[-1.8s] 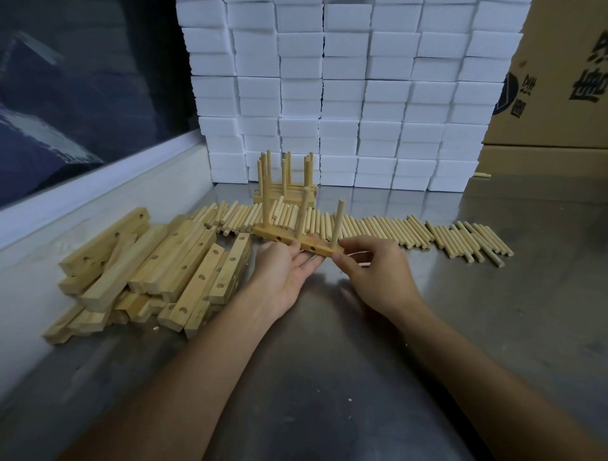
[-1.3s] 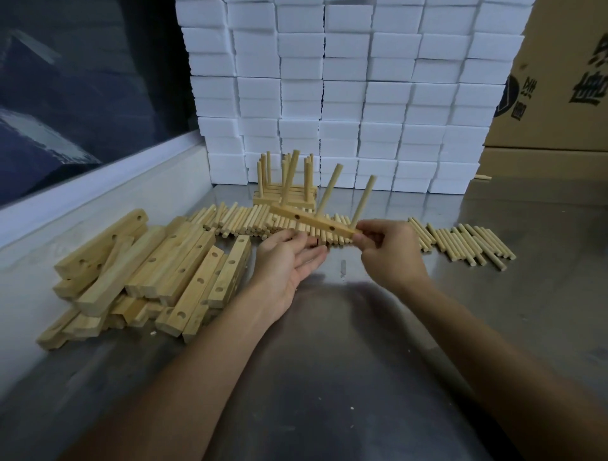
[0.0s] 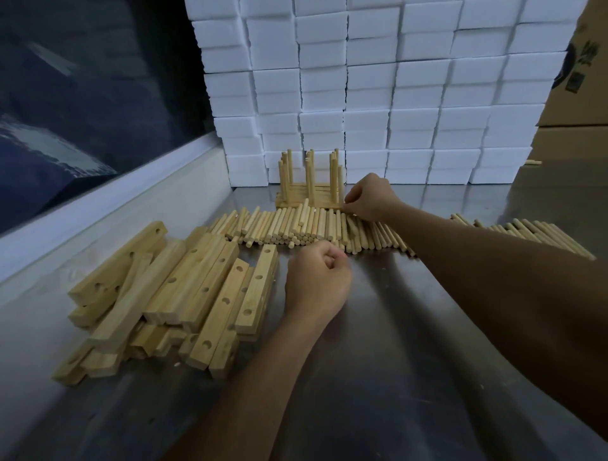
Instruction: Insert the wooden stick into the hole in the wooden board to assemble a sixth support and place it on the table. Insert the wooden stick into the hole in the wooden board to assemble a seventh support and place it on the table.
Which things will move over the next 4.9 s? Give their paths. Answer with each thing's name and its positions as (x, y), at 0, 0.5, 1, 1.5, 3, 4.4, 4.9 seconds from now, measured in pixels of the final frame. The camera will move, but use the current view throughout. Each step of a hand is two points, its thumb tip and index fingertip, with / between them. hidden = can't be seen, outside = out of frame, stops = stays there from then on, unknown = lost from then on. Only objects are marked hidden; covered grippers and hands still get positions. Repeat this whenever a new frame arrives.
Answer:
wooden board with three holes: (257, 288) (257, 288) (257, 288) hidden (335, 270) (331, 273) (329, 272)
round wooden stick: hidden hidden hidden hidden hidden (350, 225) (381, 228)
left hand: (339, 254)/(350, 259) (338, 256)/(350, 260) (339, 261)/(354, 264) (301, 247)/(284, 232) (333, 233)/(350, 239) (323, 238)/(349, 250) (345, 232)/(349, 248)
right hand: (344, 205)/(346, 203) (361, 200)/(354, 210) (382, 222)/(372, 221) (414, 229)/(401, 223) (393, 236)/(383, 232) (359, 236)/(370, 239) (412, 228)/(406, 248)

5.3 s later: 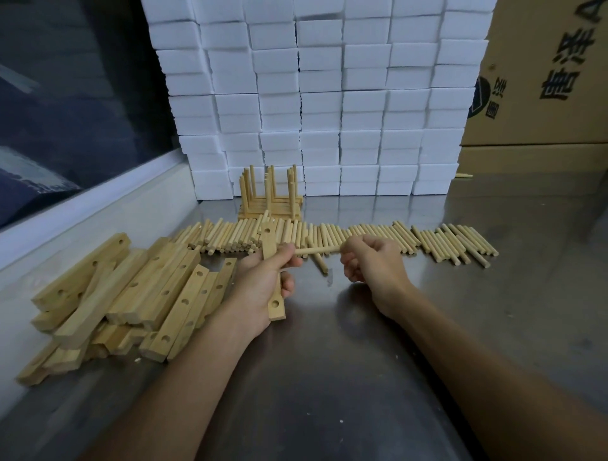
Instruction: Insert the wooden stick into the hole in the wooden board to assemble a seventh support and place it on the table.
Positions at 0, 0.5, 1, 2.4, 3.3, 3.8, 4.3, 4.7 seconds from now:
wooden board with three holes: (273, 271) (273, 272) (282, 266) (280, 255) (278, 271) stops
round wooden stick: (317, 250) (310, 249) (319, 229) (317, 232) (290, 215) (287, 215) stops
round wooden stick: (319, 261) (319, 261) (319, 261) (319, 261) (315, 256) (322, 221) (347, 243) (353, 248)
left hand: (294, 247)/(295, 250) (294, 247)/(298, 247) (290, 237)/(300, 233) (295, 237)/(300, 220) (274, 242)/(288, 248) stops
right hand: (345, 249)/(338, 256) (319, 248)/(317, 258) (324, 228)/(320, 233) (311, 230)/(311, 238) (311, 263)/(327, 260) (336, 220)/(339, 221) (347, 212)/(336, 215) (351, 219)/(347, 213)

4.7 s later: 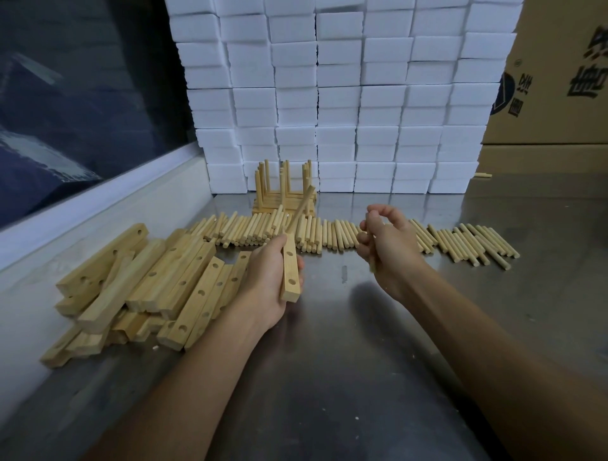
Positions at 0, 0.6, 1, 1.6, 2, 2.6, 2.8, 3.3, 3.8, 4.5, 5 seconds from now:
round wooden stick: (371, 244) (321, 228) (318, 235) (309, 234) (307, 233) (300, 226) stops
round wooden stick: hidden hidden hidden hidden hidden hidden hidden hidden hidden (346, 248) (343, 236)
right hand: (368, 216)/(364, 209) (338, 209)/(336, 215) (328, 217)/(331, 219) (312, 219)/(318, 223) (310, 221)/(309, 219) (318, 256)/(326, 251) (307, 248)/(324, 243) (310, 245)/(327, 249) (315, 254)/(333, 255) (376, 249)/(367, 245) (365, 258)/(365, 248)

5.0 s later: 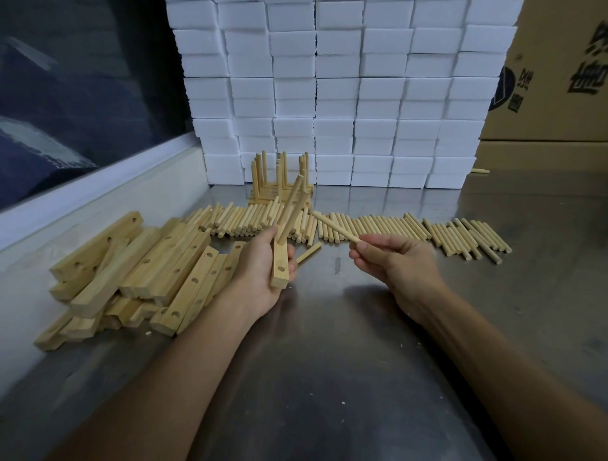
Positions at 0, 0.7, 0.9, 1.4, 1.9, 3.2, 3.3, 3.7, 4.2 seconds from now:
wooden board with three holes: (280, 255) (280, 255) (280, 255) (282, 255) (287, 256) (289, 264) stops
round wooden stick: (293, 218) (293, 218) (294, 218) (295, 216) (300, 217) (304, 222) stops
round wooden stick: (336, 227) (370, 243) (388, 252) (340, 232) (312, 246) (302, 251) stops
left hand: (277, 228)/(292, 238) (278, 227)/(292, 237) (278, 228)/(292, 237) (279, 226)/(291, 239) (284, 226)/(302, 236) (290, 231)/(304, 235) (288, 231)/(305, 237) (283, 232)/(301, 237) (280, 231)/(299, 239)
right hand: (358, 249)/(358, 240) (388, 215)/(370, 227) (386, 211)/(377, 226) (337, 231)/(323, 237) (312, 245)/(329, 211) (311, 240)/(300, 233) (307, 240)/(307, 237) stops

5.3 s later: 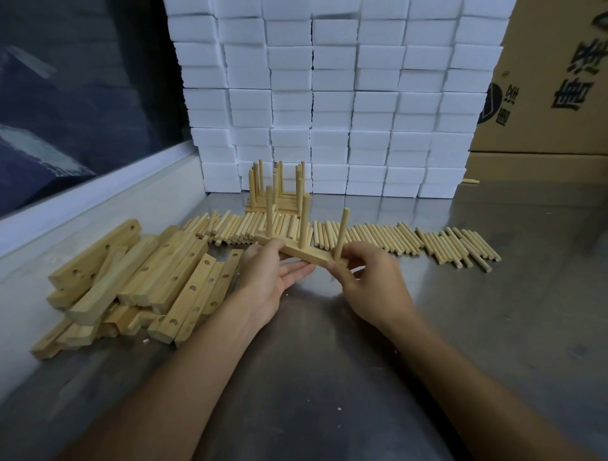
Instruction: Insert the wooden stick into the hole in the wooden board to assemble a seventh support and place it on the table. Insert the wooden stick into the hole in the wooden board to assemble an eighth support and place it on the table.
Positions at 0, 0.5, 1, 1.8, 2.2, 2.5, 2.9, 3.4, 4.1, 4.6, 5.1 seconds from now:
wooden board with three holes: (299, 251) (359, 209) (344, 200) stops
wooden board with three holes: (223, 281) (223, 281) (223, 281) (223, 281) (223, 281) (223, 281) (214, 296) (242, 280) (283, 256) (289, 245) (278, 248)
round wooden stick: (270, 211) (343, 175) (325, 178) stops
round wooden stick: (304, 221) (367, 184) (344, 179) stops
round wooden stick: (341, 234) (397, 191) (367, 181) stops
left hand: (285, 243)/(287, 241) (290, 250)/(285, 250) (294, 253)/(289, 252) (293, 253)/(288, 252) (293, 254)/(287, 253) (292, 254)/(287, 256) (278, 251)/(260, 245) (251, 254)/(254, 243) (290, 225)/(285, 234) (270, 234)/(286, 230) (265, 230)/(285, 226)
right hand: (328, 259)/(331, 259) (382, 212)/(382, 214) (366, 200)/(369, 201) (366, 198)/(369, 198) (365, 193)/(369, 191) (357, 206)/(356, 202) (371, 235)/(368, 232) (372, 236)/(369, 233) (346, 238)/(345, 235) (319, 240)/(324, 245) (312, 252)/(320, 262)

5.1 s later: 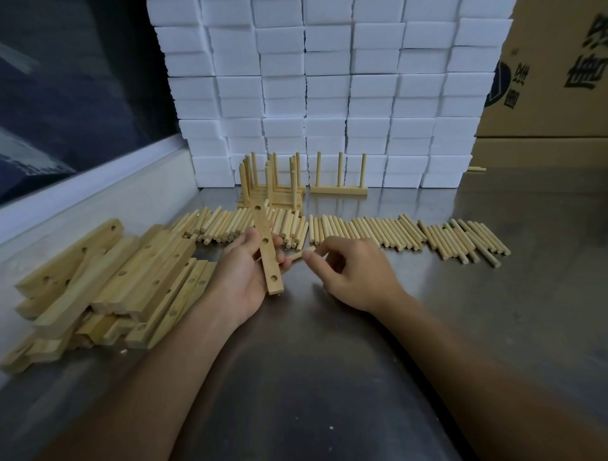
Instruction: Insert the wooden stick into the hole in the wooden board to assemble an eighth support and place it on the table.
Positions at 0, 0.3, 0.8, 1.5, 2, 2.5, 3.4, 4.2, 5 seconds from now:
wooden board with three holes: (267, 247) (264, 248) (267, 249) (284, 255) (286, 256) (290, 252) (292, 250) (286, 261) (266, 258)
round wooden stick: (297, 255) (297, 255) (316, 238) (335, 226) (335, 226) (327, 228) (328, 225) (324, 224) (285, 203)
left hand: (255, 228)/(276, 223) (255, 227)/(277, 225) (259, 226)/(280, 227) (289, 233)/(299, 220) (294, 234)/(302, 220) (299, 237)/(301, 211) (301, 236)/(306, 210) (288, 240)/(288, 223) (268, 234)/(283, 241)
right hand: (304, 250)/(314, 260) (307, 257)/(295, 231) (318, 242)/(313, 240) (322, 220)/(320, 215) (323, 219)/(322, 220) (319, 224)/(317, 219) (325, 220)/(322, 241) (341, 195)/(331, 214) (286, 259)/(290, 251)

